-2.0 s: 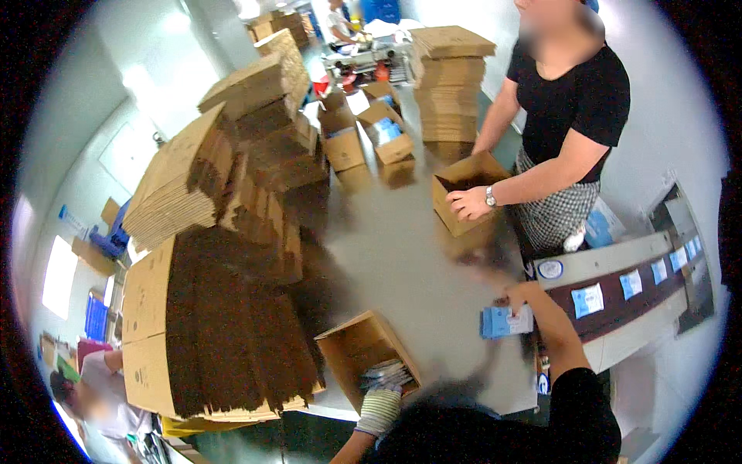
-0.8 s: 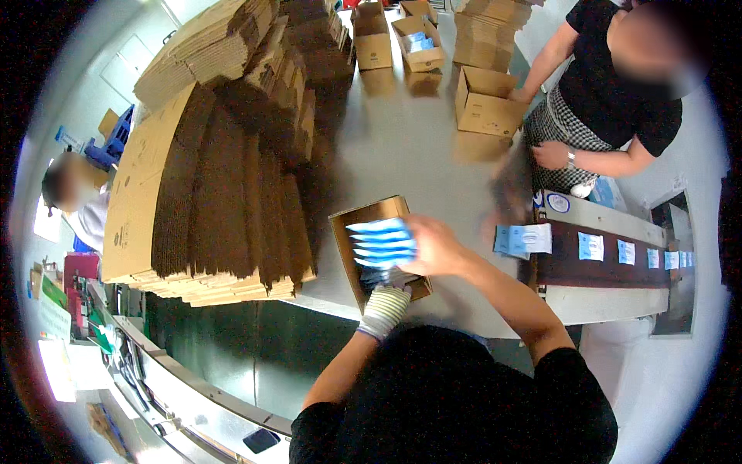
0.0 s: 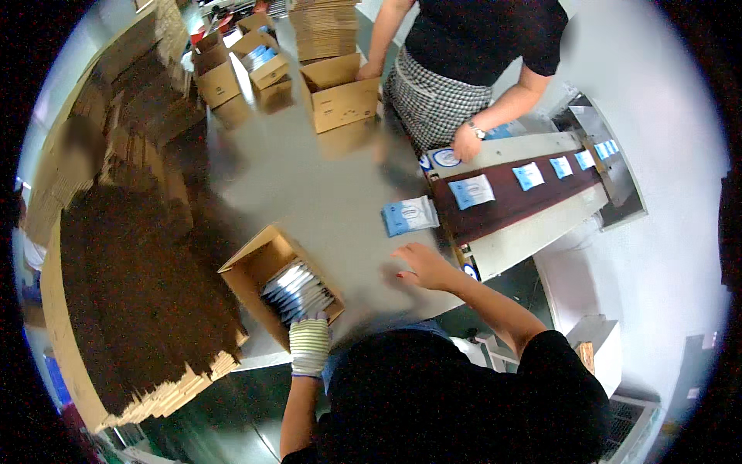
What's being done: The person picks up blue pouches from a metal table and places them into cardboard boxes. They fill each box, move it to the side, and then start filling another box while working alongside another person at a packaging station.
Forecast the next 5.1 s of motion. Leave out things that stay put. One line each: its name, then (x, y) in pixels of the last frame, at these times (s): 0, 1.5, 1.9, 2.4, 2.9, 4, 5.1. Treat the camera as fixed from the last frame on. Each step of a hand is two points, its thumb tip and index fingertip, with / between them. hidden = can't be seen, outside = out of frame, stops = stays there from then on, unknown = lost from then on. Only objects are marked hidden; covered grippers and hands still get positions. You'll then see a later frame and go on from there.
open cardboard box: (279, 287) (284, 299) (302, 288) (324, 285) (335, 280) (243, 96) (243, 96)
bunch of blue pouches: (409, 216) (380, 275) (249, 280) (274, 278) (275, 273) hidden hidden
left hand: (328, 330)/(322, 321) (318, 327)/(314, 321) (323, 323)/(323, 323) (326, 328)/(326, 322) (329, 324)/(329, 320) (180, 373)/(155, 359) (314, 435)/(296, 427)
right hand: (401, 275)/(395, 255) (397, 289)/(390, 261) (274, 277)/(257, 260) (283, 275)/(288, 273) (294, 266)/(294, 259) (125, 219)/(120, 208) unknown

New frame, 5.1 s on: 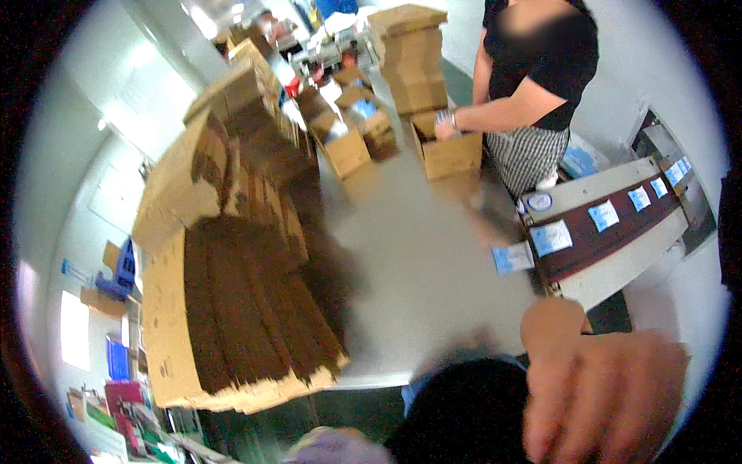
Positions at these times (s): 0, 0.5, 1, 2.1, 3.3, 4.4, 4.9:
folding cardboard box: (166, 325) (166, 325) (166, 325) (166, 325) (297, 232) (345, 288) (390, 301)
left hand: (374, 418)/(363, 409) (369, 414)/(358, 405) (387, 410)/(375, 401) (195, 378)/(161, 377) (212, 392)/(174, 378) (286, 375)/(267, 364) (308, 375)/(295, 364)

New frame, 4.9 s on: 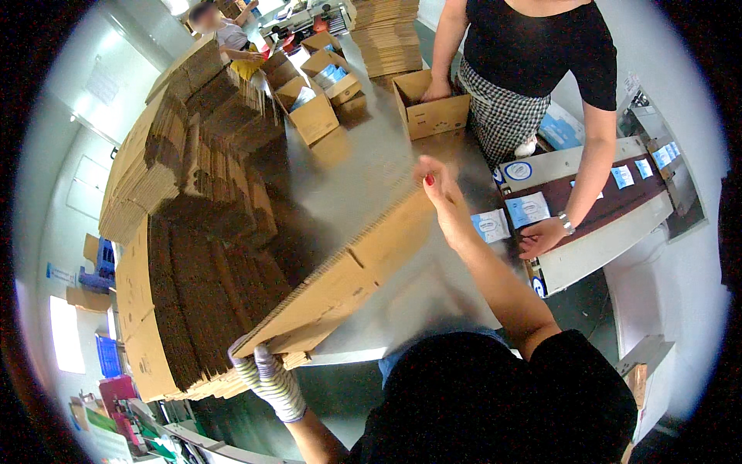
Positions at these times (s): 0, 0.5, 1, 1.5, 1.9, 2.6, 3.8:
folding cardboard box: (342, 278) (357, 294) (354, 304) (379, 310) (371, 276) (366, 306) (349, 295)
left hand: (257, 348)/(249, 339) (277, 334)/(276, 338) (304, 333)/(298, 334) (387, 315)/(375, 308) (339, 306)/(353, 293) (359, 356)/(357, 354) (367, 341)/(370, 336)
right hand: (427, 177)/(422, 166) (395, 245)/(397, 217) (393, 270)/(388, 240) (401, 285)/(397, 256) (396, 269)/(405, 239) (386, 339)/(383, 337) (478, 238)/(471, 224)

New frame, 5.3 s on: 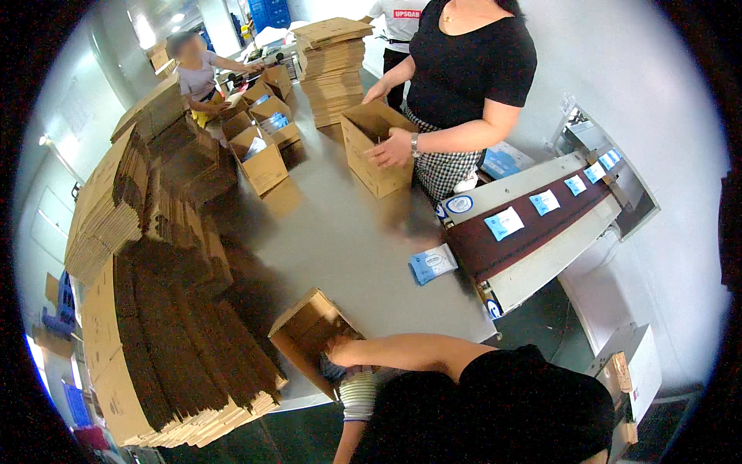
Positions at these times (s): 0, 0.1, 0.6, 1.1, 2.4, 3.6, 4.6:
folding cardboard box: (315, 342) (315, 340) (326, 336) (351, 329) (447, 285) (427, 279) (410, 292)
bunch of blue pouches: (333, 364) (333, 366) (366, 349) (399, 337) (472, 300) stops
bunch of blue pouches: (432, 264) (432, 264) (432, 264) (462, 248) (433, 288) (453, 275) (453, 275)
bunch of blue pouches: hidden hidden hidden hidden (579, 180) (564, 188) (528, 230)
left hand: (368, 376)/(364, 367) (367, 376)/(364, 372) (384, 369)/(381, 363) (419, 359)/(415, 350) (553, 303)/(543, 294) (532, 304)/(524, 294) (512, 312)/(505, 298)
right hand: (336, 362)/(331, 353) (335, 365)/(324, 356) (430, 329)/(414, 311) (493, 227)/(485, 215) (508, 258)/(494, 244) (573, 180)/(568, 170) (549, 238)/(538, 224)

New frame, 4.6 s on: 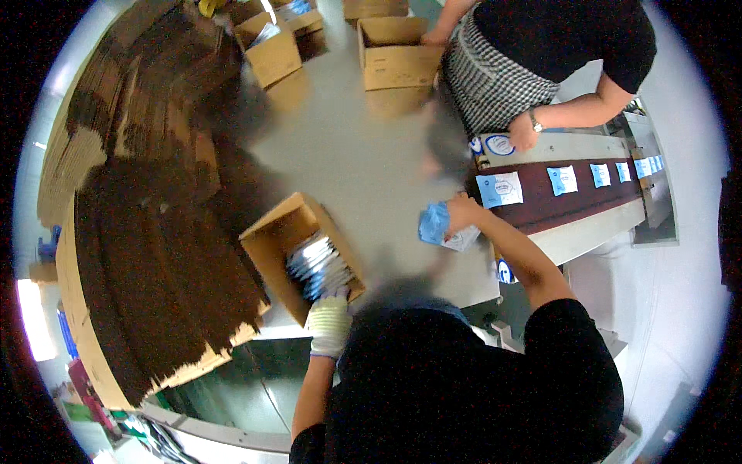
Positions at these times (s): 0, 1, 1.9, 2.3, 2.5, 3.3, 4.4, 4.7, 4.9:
folding cardboard box: (301, 258) (332, 250) (296, 136) (282, 83) stops
bunch of blue pouches: (438, 224) (295, 243) hidden hidden hidden hidden hidden hidden hidden
left hand: (344, 307)/(344, 292) (348, 309)/(349, 302) (346, 456)/(337, 459) (290, 435)/(289, 428) (268, 412)/(263, 408) (331, 350)/(321, 351) (351, 346)/(344, 335) (360, 348)/(352, 332) (352, 358)/(347, 345)
right hand: (457, 239)/(455, 220) (342, 312)/(348, 293) (309, 315)/(296, 309) (266, 412)/(259, 411) (279, 402)/(277, 398) (321, 328)/(319, 325) (322, 335)/(325, 323) (329, 333)/(333, 323) (332, 328)/(338, 318)

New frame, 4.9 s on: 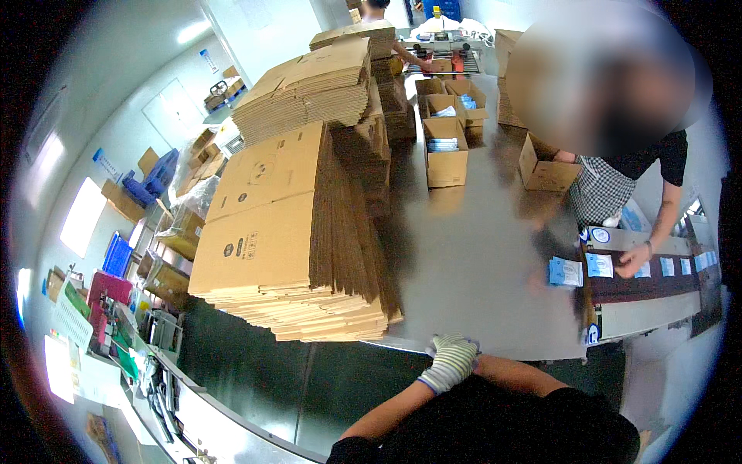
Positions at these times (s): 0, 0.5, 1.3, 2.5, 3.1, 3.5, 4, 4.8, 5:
folding cardboard box: (259, 211) (265, 204) (529, 287) (499, 305) (489, 258) (486, 295) (477, 279) (471, 277) (471, 277)
left hand: (467, 363)/(463, 353) (306, 278)/(292, 253) (490, 304)/(486, 293) (506, 318)/(497, 298) (448, 283)/(455, 278) (428, 316)/(425, 305) (461, 321)/(460, 319) (466, 339)/(464, 336) (464, 327)/(462, 326)
right hand: (432, 354)/(436, 349) (476, 347)/(478, 344) (580, 256)/(562, 252) (524, 298)/(531, 284) (530, 268)/(543, 252) (494, 323)/(492, 316) (601, 275)/(617, 214) (603, 99)/(602, 62) (623, 146)/(624, 109)

